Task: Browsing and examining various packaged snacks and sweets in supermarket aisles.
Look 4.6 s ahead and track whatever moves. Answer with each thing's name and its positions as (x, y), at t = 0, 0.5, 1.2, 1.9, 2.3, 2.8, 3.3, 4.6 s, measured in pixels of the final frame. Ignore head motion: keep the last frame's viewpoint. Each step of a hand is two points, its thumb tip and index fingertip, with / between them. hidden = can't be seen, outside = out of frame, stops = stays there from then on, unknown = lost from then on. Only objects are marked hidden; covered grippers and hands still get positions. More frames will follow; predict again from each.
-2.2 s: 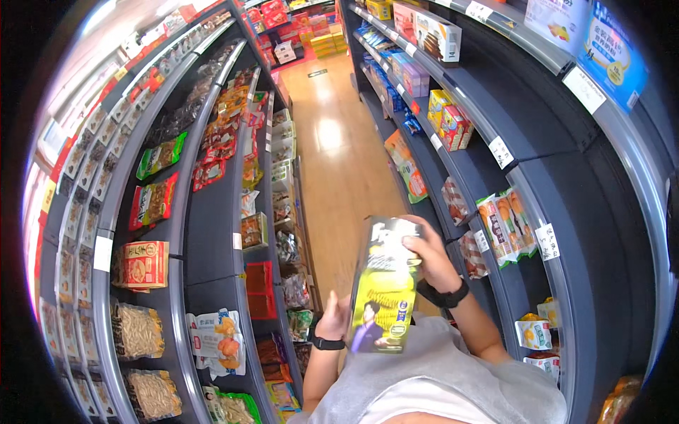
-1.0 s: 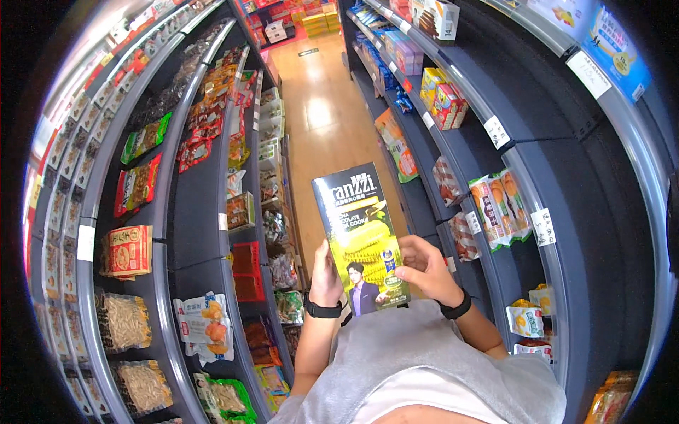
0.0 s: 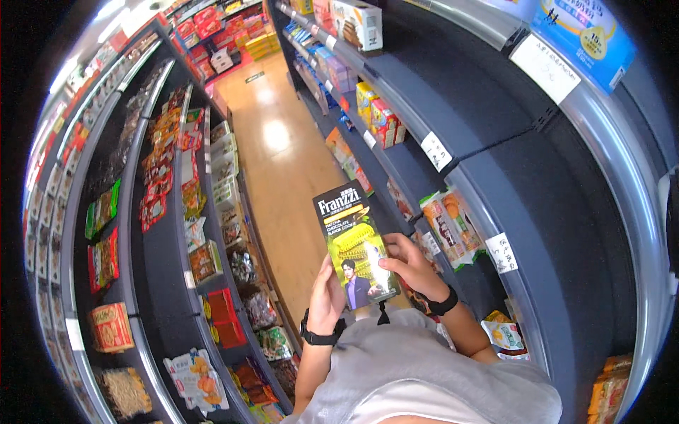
green and black Franzzi cookie box: (355, 244) (457, 77) (465, 76) (449, 75) stops
white Franzzi cookie box: (356, 24) (356, 24) (356, 24) (357, 22) (335, 22) (296, 73) (286, 77) (278, 80)
left hand: (331, 265)/(339, 245) (268, 211)/(285, 200) (246, 198)/(260, 193) (280, 127)/(292, 127) (283, 86)/(297, 87) (259, 88)/(259, 87) (251, 92)/(251, 91) (240, 96)/(245, 97)
right hand: (381, 260)/(381, 239) (439, 106)/(467, 99) (447, 103)/(482, 98) (363, 32)/(389, 23) (345, 35)/(373, 20) (328, 46)/(341, 43) (315, 49)/(327, 46) (312, 54)/(327, 51)

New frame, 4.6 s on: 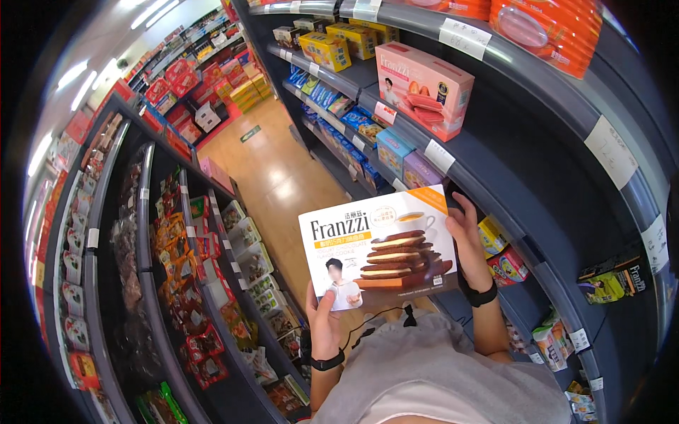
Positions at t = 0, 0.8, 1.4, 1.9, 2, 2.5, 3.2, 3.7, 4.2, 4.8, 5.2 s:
white Franzzi cookie box: (379, 248) (342, 245) (345, 259) (362, 289) (359, 281) (362, 271) (347, 279) (345, 286) (351, 283) (342, 274) (306, 259)
left hand: (327, 292)/(323, 275) (395, 319)/(376, 290) (308, 302)/(293, 284) (319, 337)/(292, 300) (320, 339)/(293, 301) (307, 298)/(302, 280) (288, 298)/(301, 279) (286, 312)/(285, 296) (290, 307)/(300, 304) (290, 302)/(304, 291) (305, 306)/(294, 278)
right hand: (449, 219)/(455, 195) (380, 269)/(393, 228) (419, 248)/(399, 230) (422, 292)/(420, 230) (422, 293)/(422, 228) (416, 244)/(418, 219) (401, 318)/(390, 243) (400, 286)/(394, 250) (401, 283)/(402, 242) (394, 286)/(403, 245) (376, 324)/(371, 298)

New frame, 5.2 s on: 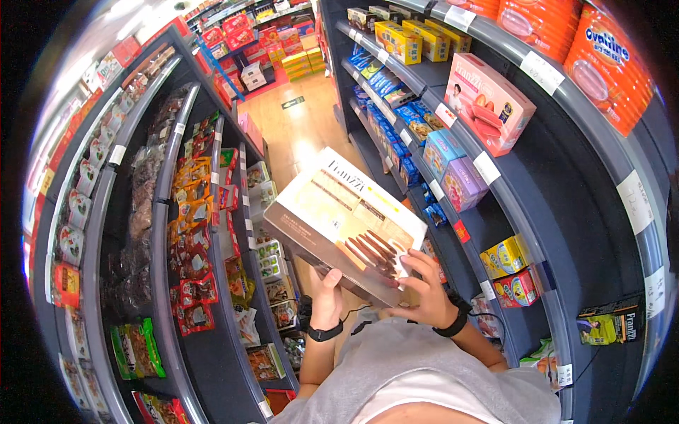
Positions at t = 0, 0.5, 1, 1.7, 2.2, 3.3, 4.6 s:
white Franzzi cookie box: (346, 226) (388, 212) (416, 234) (414, 240) (420, 240) (428, 229) (383, 208)
left hand: (337, 270)/(327, 242) (377, 278)/(347, 227) (394, 277)/(386, 243) (400, 273)/(387, 242) (389, 271)/(391, 238) (380, 262)/(387, 232) (348, 235)/(335, 219)
right hand: (394, 307)/(402, 278) (415, 248)/(429, 201) (420, 253)/(432, 224) (422, 257)/(436, 233) (425, 254)/(438, 230) (429, 253)/(463, 225) (447, 260)/(442, 229)

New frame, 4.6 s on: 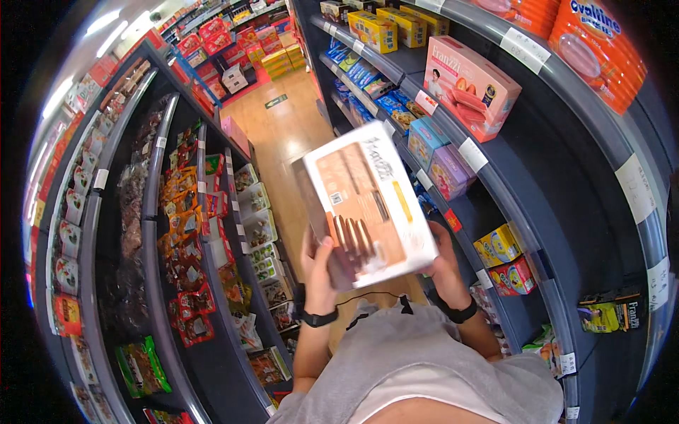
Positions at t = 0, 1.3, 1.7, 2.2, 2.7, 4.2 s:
white Franzzi cookie box: (366, 207) (390, 224) (432, 236) (575, 197) (568, 195) (568, 195)
left hand: (330, 239)/(318, 222) (341, 262)/(287, 248) (359, 256)/(342, 222) (340, 255)/(347, 241) (316, 236)/(322, 229) (294, 106)/(300, 106)
right hand: (434, 258)/(429, 224) (453, 250)/(458, 208) (471, 266)/(492, 231) (583, 238)/(602, 235) (566, 240)/(597, 261) (419, 150)/(429, 134)

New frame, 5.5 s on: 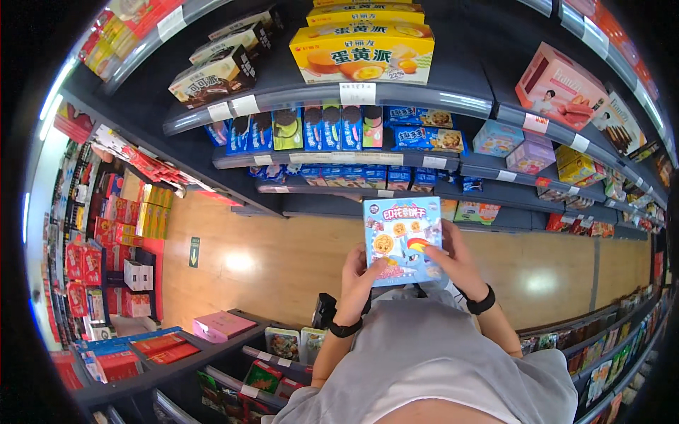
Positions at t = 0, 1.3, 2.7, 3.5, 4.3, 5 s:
light blue biscuit box: (403, 241) (326, 267) (402, 269) (388, 239) (453, 197) (492, 160)
left hand: (384, 261)/(375, 246) (318, 290)/(293, 273) (367, 289)/(336, 255) (381, 267)/(354, 230) (420, 211)/(426, 198) (476, 174)/(465, 155)
right hand: (427, 252)/(436, 220) (378, 273)/(380, 240) (423, 281)/(420, 242) (414, 225)/(401, 215) (449, 244)/(472, 198) (514, 218)/(525, 202)

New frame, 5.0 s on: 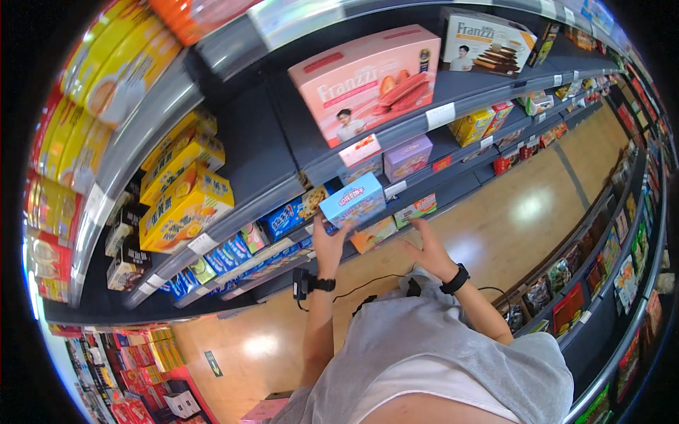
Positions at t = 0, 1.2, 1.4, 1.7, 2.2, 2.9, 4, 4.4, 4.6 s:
light blue biscuit box: (352, 204) (335, 185) hidden hidden hidden hidden hidden hidden hidden
red and tan sunflower seed bag: hidden (654, 311) (654, 311) (654, 311) (654, 311) (653, 309) (643, 258) (643, 250) (643, 248)
left hand: (348, 224)/(329, 211) (458, 208)/(456, 207) (483, 199)/(480, 199) (516, 179)/(513, 182) (562, 188)/(558, 190) (621, 239)/(616, 243) (641, 244)/(640, 249) (641, 238)/(639, 241) (641, 238)/(639, 238)
right hand: (407, 243)/(413, 218) (505, 277)/(505, 280) (526, 275)/(526, 279) (560, 265)/(560, 271) (626, 275)/(626, 278) (650, 315)/(647, 317) (642, 257)/(641, 268) stops

